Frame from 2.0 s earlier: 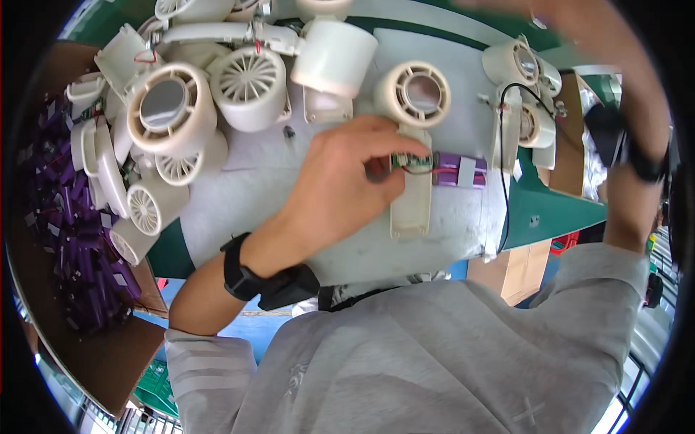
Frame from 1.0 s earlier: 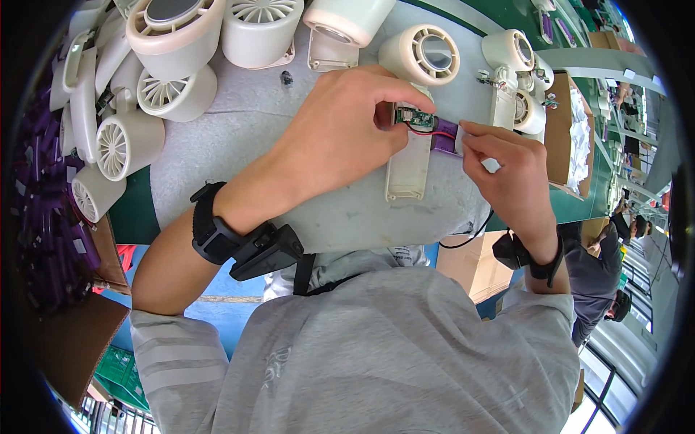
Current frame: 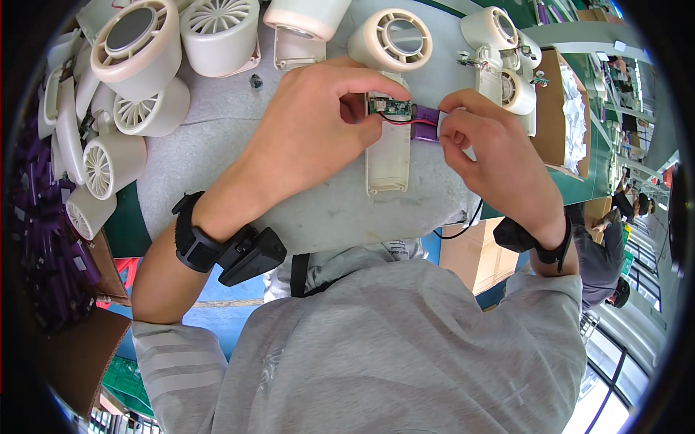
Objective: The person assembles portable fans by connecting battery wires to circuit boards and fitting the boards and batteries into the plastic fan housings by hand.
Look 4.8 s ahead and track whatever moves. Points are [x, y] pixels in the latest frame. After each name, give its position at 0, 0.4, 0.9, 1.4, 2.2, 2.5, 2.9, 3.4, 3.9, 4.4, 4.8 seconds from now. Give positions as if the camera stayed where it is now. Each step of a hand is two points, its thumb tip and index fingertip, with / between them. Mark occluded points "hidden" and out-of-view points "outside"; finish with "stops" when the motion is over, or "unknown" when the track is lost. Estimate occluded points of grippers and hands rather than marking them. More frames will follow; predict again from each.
cream portable fan housing: [390, 87] [386, 85] [380, 86] [374, 83] [381, 87] [374, 84] [367, 83] [374, 85] [371, 85] [344, 80] [363, 60]
purple battery pack: [430, 125] [434, 124] [434, 124] [444, 180] [445, 191] [410, 189] [390, 174] [391, 161] [387, 156] [373, 142] [383, 131]
small green circuit board: [390, 106] [386, 106] [383, 108] [388, 110] [398, 115] [406, 115] [407, 116] [408, 116] hidden hidden hidden
left hand: [363, 120]/[394, 98] [368, 122]/[394, 97] [365, 120]/[393, 97] [368, 121]/[399, 99] [383, 129]/[406, 104] [381, 130]/[406, 103] [386, 128]/[408, 103] [384, 127]/[404, 102] [387, 117]/[405, 102] [385, 144]/[407, 107] [376, 154]/[398, 108]
right hand: [452, 140]/[451, 134] [484, 125]/[482, 117] [476, 163]/[472, 116] [452, 188]/[419, 118] [455, 243]/[420, 147] [423, 222]/[404, 152] [410, 206]/[391, 147] [414, 201]/[400, 150] [413, 199]/[401, 149] [409, 191]/[411, 143] [405, 191]/[407, 117]

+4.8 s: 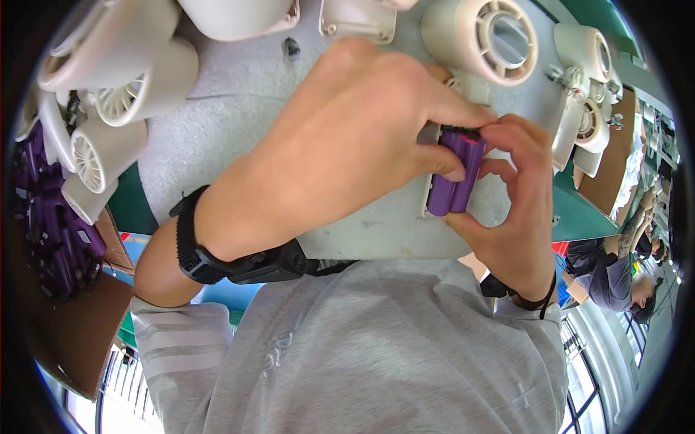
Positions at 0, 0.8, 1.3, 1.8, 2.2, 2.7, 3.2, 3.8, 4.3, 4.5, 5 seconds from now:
cream portable fan housing: [471, 89] [502, 95] hidden hidden hidden hidden hidden hidden hidden hidden hidden
purple battery pack: [455, 173] [459, 204] hidden hidden hidden hidden hidden hidden hidden hidden hidden
cream portable fan housing: hidden hidden hidden hidden hidden hidden [529, 62] [473, 148] [448, 207] [444, 186] [498, 123]
purple battery pack: hidden hidden [86, 243] [86, 243] [86, 243] [86, 243] [86, 243] [86, 243] [86, 243] [91, 228] [111, 345]
left hand: [427, 165]/[466, 117] [436, 163]/[487, 104] [462, 156]/[502, 88] [463, 158]/[472, 147] [458, 178]/[459, 168] [467, 166]/[462, 158] [505, 120]/[501, 54] [482, 150]/[509, 124] [507, 94]/[523, 67] [487, 104]/[499, 78] [501, 95]/[505, 87]
right hand: [446, 205]/[475, 132] [443, 203]/[456, 144] [585, 128]/[609, 54] unknown

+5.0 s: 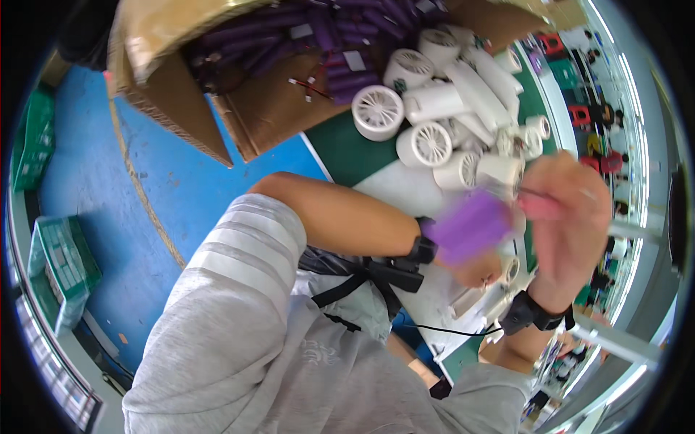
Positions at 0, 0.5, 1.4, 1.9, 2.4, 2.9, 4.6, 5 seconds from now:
purple battery pack: [470, 226] [477, 333] [491, 300] [489, 301] hidden hidden [492, 304] [489, 304]
small green circuit board: hidden [476, 271] [470, 280] [463, 284] [461, 289] [462, 280] [469, 273] [472, 273]
left hand: [480, 283]/[483, 281] [470, 286]/[474, 276] [460, 279]/[478, 275] [457, 274]/[475, 280] [455, 281]/[471, 286] [457, 283]/[474, 283] [460, 281]/[476, 276] [463, 281]/[481, 273]
right hand: [551, 173]/[524, 173] [485, 298]/[487, 293] [464, 289]/[475, 286] [459, 294]/[469, 291] [460, 296]/[466, 292] [459, 296]/[468, 292] [463, 291]/[472, 286] [460, 292]/[468, 286]

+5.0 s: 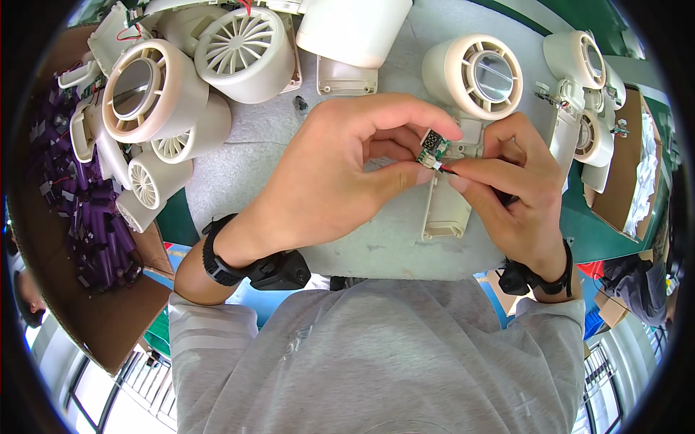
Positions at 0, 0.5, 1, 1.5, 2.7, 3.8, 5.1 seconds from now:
cream portable fan housing: [464, 126] [464, 126] [464, 126] [464, 126] [461, 124] [461, 119] [449, 127]
purple battery pack: [504, 196] [504, 196] [498, 181] [498, 177] [513, 189] [515, 187] [489, 175]
small green circuit board: [432, 149] [443, 144] [458, 145] [462, 142] [459, 156] [470, 152] [447, 154]
left hand: [423, 179]/[451, 132] [419, 171]/[444, 127] [418, 164]/[456, 125] [416, 156]/[446, 131] [419, 169]/[461, 131] [426, 151]/[460, 133] [429, 165]/[456, 146]
right hand: [456, 179]/[455, 167] [455, 178]/[456, 166] [452, 167]/[467, 127] [460, 159]/[470, 118] [474, 168]/[472, 148] [484, 155]/[497, 138] [503, 204]/[511, 197]

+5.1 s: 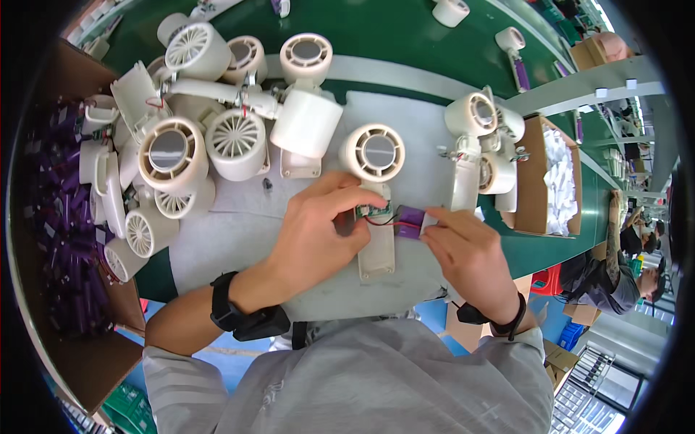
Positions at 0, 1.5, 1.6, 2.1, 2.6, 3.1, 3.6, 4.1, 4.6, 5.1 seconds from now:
purple battery pack: [413, 222] [412, 220] [417, 222] [418, 220] [420, 272] [408, 284] [381, 267] [378, 257] [381, 251] [382, 249]
left hand: [363, 221]/[381, 203] [353, 225]/[376, 205] [356, 224]/[378, 203] [352, 223]/[375, 202] [358, 223]/[385, 200] [370, 226]/[384, 203] [373, 222]/[386, 203] [371, 220]/[391, 203] [367, 220]/[386, 206] [369, 243]/[389, 207]
right hand: [429, 242]/[434, 234] [441, 236]/[442, 230] [448, 235]/[451, 225] [421, 241]/[417, 197] [429, 283]/[391, 220] [419, 324]/[383, 258] [392, 289]/[373, 246] [383, 285]/[384, 251] [386, 279]/[394, 258] [385, 282]/[393, 251]

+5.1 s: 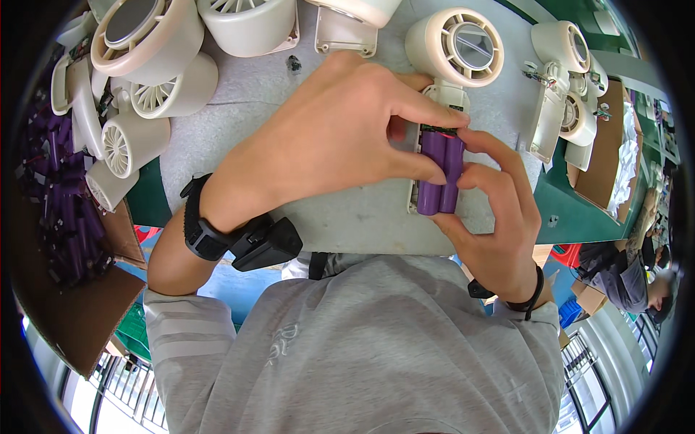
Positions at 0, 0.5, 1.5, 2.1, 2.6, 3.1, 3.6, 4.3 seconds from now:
purple battery pack: [440, 173] [435, 169] outside stops
cream portable fan housing: hidden hidden hidden hidden [660, 206] [479, 64] [493, 154] [518, 165]
left hand: [425, 162]/[458, 120] [421, 158]/[458, 111] [436, 137]/[473, 84] [437, 135]/[459, 104] [479, 168]/[495, 61] [434, 142]/[447, 63] [437, 196]/[475, 116] [460, 206]/[487, 138]
right hand: [433, 215]/[455, 178] [433, 205]/[447, 131] unknown

